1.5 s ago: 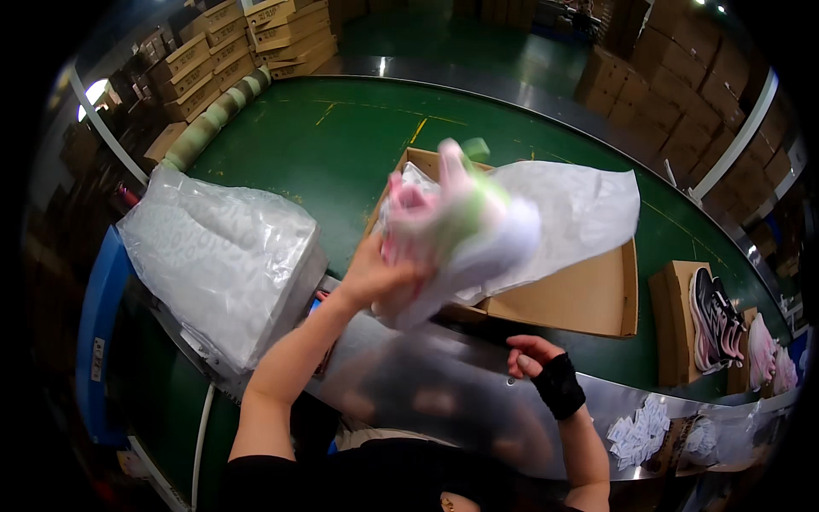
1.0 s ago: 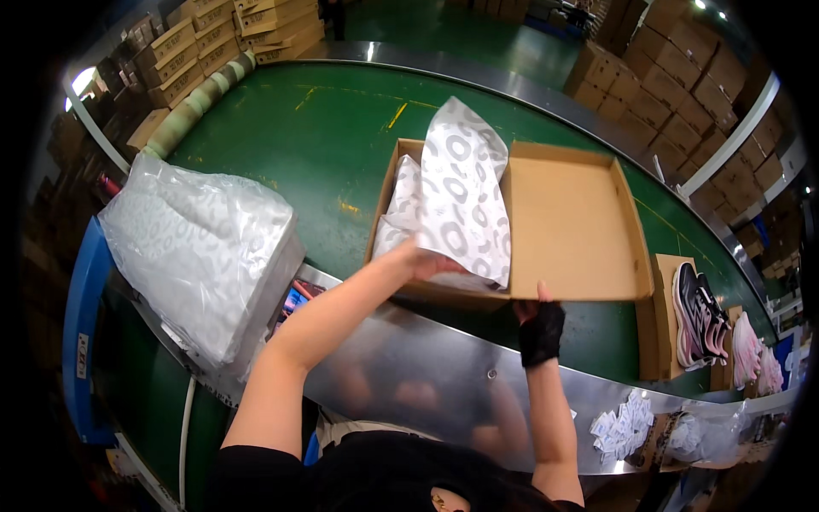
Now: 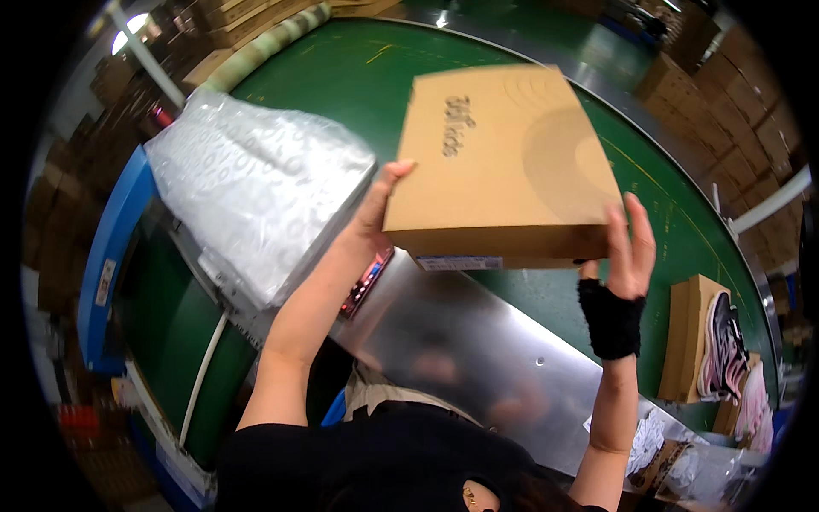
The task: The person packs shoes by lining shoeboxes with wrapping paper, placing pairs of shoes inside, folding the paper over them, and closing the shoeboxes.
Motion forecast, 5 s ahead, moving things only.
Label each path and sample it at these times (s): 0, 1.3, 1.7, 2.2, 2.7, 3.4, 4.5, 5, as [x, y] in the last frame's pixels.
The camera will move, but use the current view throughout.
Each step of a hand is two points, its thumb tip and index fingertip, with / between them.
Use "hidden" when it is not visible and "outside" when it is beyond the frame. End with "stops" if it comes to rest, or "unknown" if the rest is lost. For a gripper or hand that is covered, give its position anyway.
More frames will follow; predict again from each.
brown cardboard shoebox: [499, 173] [122, 316] [122, 316] hidden hidden hidden hidden hidden
brown cardboard shoebox: [686, 339] [686, 339] [665, 311] [682, 331] [682, 331] [682, 331] [699, 302] [698, 298]
black and pink sneaker: [715, 346] hidden hidden [684, 301] [671, 316] [507, 382] [468, 387] [468, 387]
black and pink sneaker: [737, 352] hidden hidden [708, 339] [699, 349] [583, 364] [520, 354] [520, 354]
left hand: [409, 160]/[437, 168] [511, 363]/[510, 325] [510, 360]/[509, 322] [504, 364]/[506, 329] [505, 339]/[505, 309] [577, 301]/[580, 292] [643, 285]/[637, 236] [625, 281]/[626, 244]
right hand: [608, 256]/[613, 206] [642, 318]/[638, 317] [644, 335]/[639, 337] [671, 334]/[698, 321] [680, 348]/[685, 339] [543, 433]/[556, 413] [701, 291]/[719, 267] [696, 283]/[718, 266]

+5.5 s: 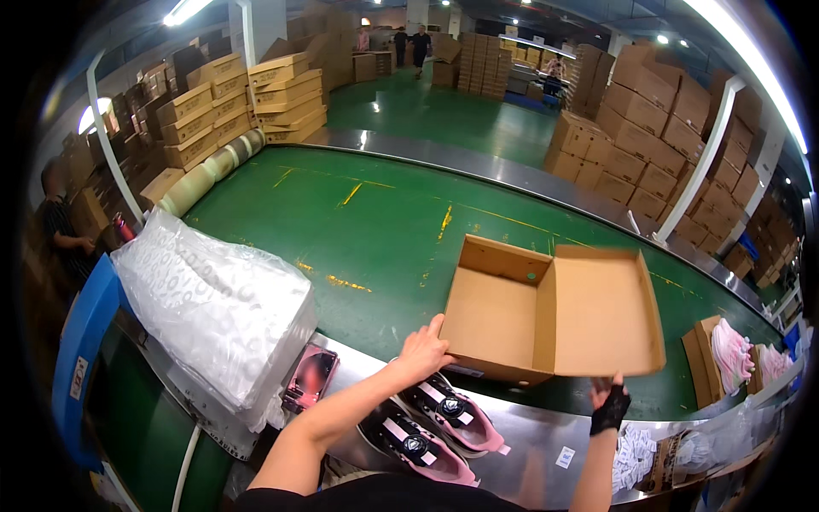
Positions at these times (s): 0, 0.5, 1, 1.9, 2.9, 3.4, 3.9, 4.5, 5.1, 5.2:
brown cardboard shoebox: [550, 311] [538, 316] [529, 320] [552, 366] stops
black and pink sneaker: [417, 448] [417, 448] [417, 448] [417, 448] [417, 448] [417, 448] [407, 436] [536, 296] [477, 361] hidden
small white desiccant packet: [564, 457] [552, 443] [470, 303] hidden hidden hidden hidden hidden hidden hidden
white patterned wrapping paper: hidden hidden [209, 303] [339, 273] [592, 330] [547, 313] [551, 310] [570, 311] [560, 294] [557, 300]
left hand: [453, 359]/[442, 351] [415, 339]/[408, 309] [258, 334]/[227, 307] [441, 240]/[428, 217] [404, 266]/[393, 283] [374, 290]/[376, 286] [415, 314]/[419, 315] [388, 316]/[392, 311] [509, 322]/[509, 310] [511, 337]/[513, 318]
right hand: [621, 371]/[614, 371] [550, 441]/[557, 436] [479, 387]/[480, 360] [475, 364]/[491, 297] [670, 392]/[670, 392] [487, 430]/[491, 409] [442, 476]/[442, 469] [542, 332]/[546, 339] [495, 373]/[500, 366] [477, 378]/[480, 371]

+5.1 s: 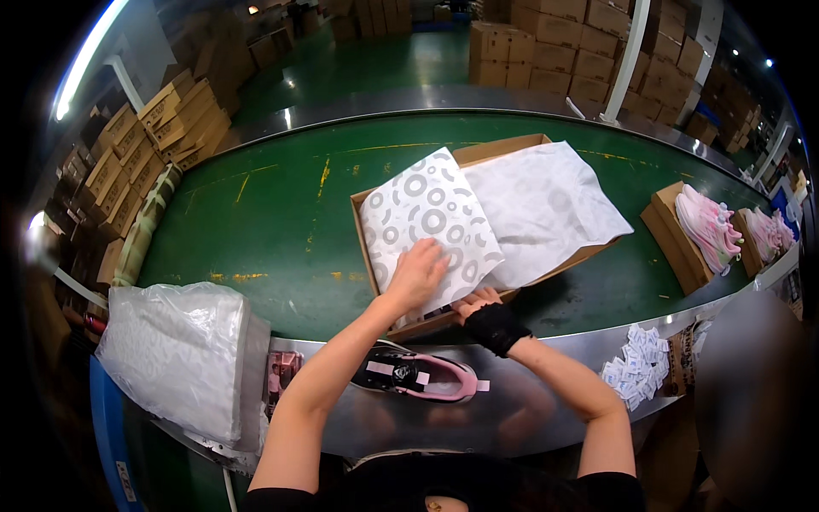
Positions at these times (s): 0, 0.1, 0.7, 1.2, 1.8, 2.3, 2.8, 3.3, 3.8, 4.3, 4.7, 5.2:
brown cardboard shoebox: [473, 243] [473, 243] [473, 243] [473, 243] [473, 243] [400, 249] [391, 246] [325, 245] [157, 365] [185, 510] hidden hidden
black and pink sneaker: [412, 375] [412, 375] [417, 378] [401, 343] [394, 254] [408, 252] hidden hidden hidden hidden hidden hidden
white patterned wrapping paper: [484, 220] [486, 226] [442, 260] [442, 260] [442, 260] [442, 260] hidden hidden hidden hidden hidden hidden
left hand: [447, 263]/[446, 248] [459, 276]/[456, 254] [410, 395]/[411, 341] [382, 378]/[368, 328] [382, 236]/[390, 247] [298, 267]/[312, 266] [344, 283]/[351, 287] [253, 301]/[290, 287] [150, 471]/[146, 446] [164, 494]/[179, 494] [380, 388]/[357, 356] [468, 420]/[462, 390]
right hand: [454, 320]/[458, 310] [440, 330]/[441, 321] [496, 344]/[509, 318] [530, 334]/[532, 327] [489, 369]/[494, 355] [456, 294]/[464, 249] [459, 289]/[435, 264] [448, 270]/[422, 223] [431, 302]/[423, 273] [482, 318]/[487, 307] [471, 331]/[478, 319] [674, 275]/[678, 281]

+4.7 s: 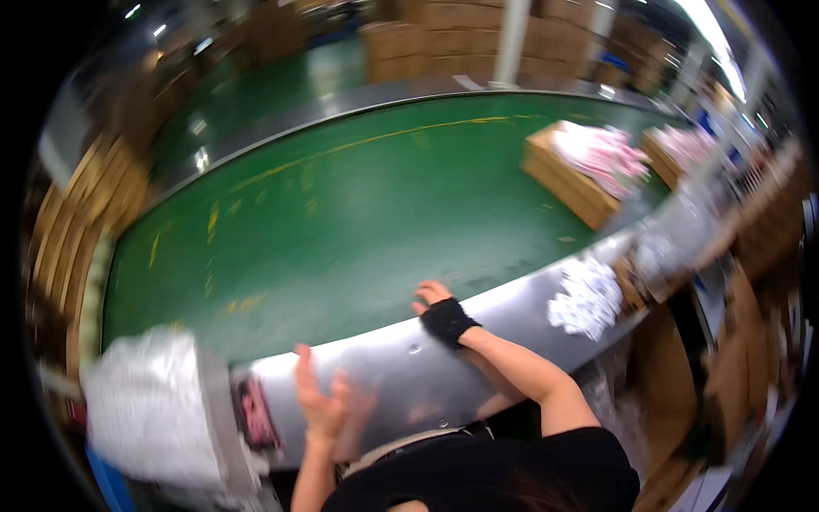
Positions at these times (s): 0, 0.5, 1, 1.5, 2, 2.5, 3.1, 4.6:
brown cardboard shoebox: [569, 183] [579, 178] [565, 183] [440, 243] [393, 255] stops
pink and white sneaker: [594, 160] [594, 160] [594, 160] [594, 160] [413, 219] [412, 259] [433, 404] [431, 410]
pink and white sneaker: [612, 145] [612, 145] [612, 145] [612, 145] [449, 176] [436, 183] [434, 346] [422, 356]
left hand: [341, 377]/[310, 351] [438, 392]/[423, 364] [457, 392]/[438, 367] [465, 381]/[449, 354] [451, 387]/[442, 372] [383, 375]/[361, 357] [421, 333]/[402, 345] [283, 348]/[270, 333]
right hand: [417, 306]/[421, 293] [610, 209]/[616, 215] [588, 207]/[586, 215] [452, 271]/[449, 280] [442, 257]/[423, 208] [472, 294]/[459, 283] [497, 365]/[492, 359] [575, 297]/[580, 288]

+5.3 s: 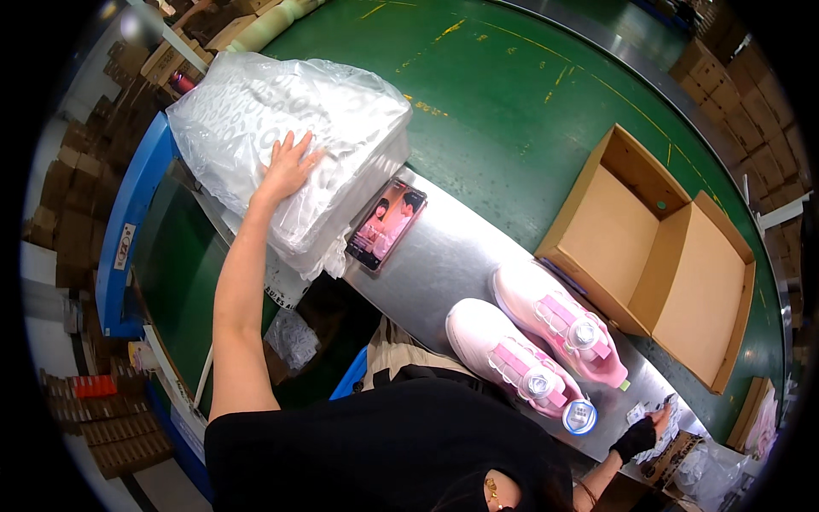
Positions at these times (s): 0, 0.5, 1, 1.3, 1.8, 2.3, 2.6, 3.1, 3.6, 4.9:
pink and white sneaker: [512, 360] [512, 360] [512, 360] [512, 360] [512, 360] [510, 356] [551, 313] [641, 218] hidden hidden
pink and white sneaker: [561, 323] [561, 323] [561, 323] [561, 323] [561, 323] [561, 323] [561, 323] [561, 323] [561, 323] [585, 187]
small white desiccant packet: [668, 404] [599, 261] [599, 261] [599, 261] [599, 261] [599, 261] [599, 261] hidden hidden hidden
white patterned wrapping paper: [294, 141] [267, 104] [521, 117] [592, 198] [657, 248] [670, 247] [658, 223] [643, 195] [627, 208] [654, 224]
left hand: [324, 160]/[306, 134] [216, 68]/[217, 70] [740, 203]/[715, 174] [635, 223]/[645, 175] [528, 170]/[505, 179] [578, 199]/[572, 199] [539, 168]/[520, 177] [533, 92]/[520, 102] [602, 232]/[611, 199] [561, 205]/[554, 178]
right hand: [661, 409]/[668, 402] [613, 302]/[626, 265] [659, 277]/[676, 255] [748, 337]/[742, 336] [731, 385]/[736, 386] [551, 408]/[554, 404] [596, 393]/[602, 390] [647, 243]/[648, 238] [630, 283]/[652, 264] [600, 347]/[608, 311]

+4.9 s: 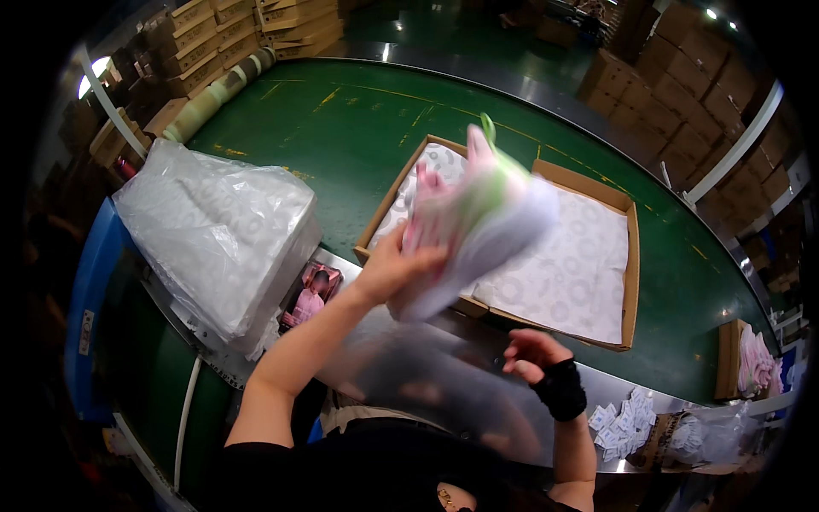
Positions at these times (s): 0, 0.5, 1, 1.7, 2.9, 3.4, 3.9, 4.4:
brown cardboard shoebox: [512, 250] [529, 238] [484, 219] [504, 224] [147, 373] [126, 355] [126, 355] hidden
pink and white sneaker: [471, 230] [505, 236] hidden hidden hidden hidden hidden hidden
left hand: [441, 254]/[438, 231] [511, 254]/[506, 264] [436, 221]/[442, 236] [437, 195]/[457, 220] [132, 358]/[145, 361] [465, 341]/[455, 301] [479, 321]/[464, 288] [477, 320]/[462, 288]
right hand: [517, 366]/[517, 333] [557, 314]/[551, 309] [544, 300]/[538, 268] [585, 261]/[576, 222] [603, 339]/[609, 338] [605, 339]/[609, 340] [611, 340]/[617, 340] [610, 341]/[616, 339]

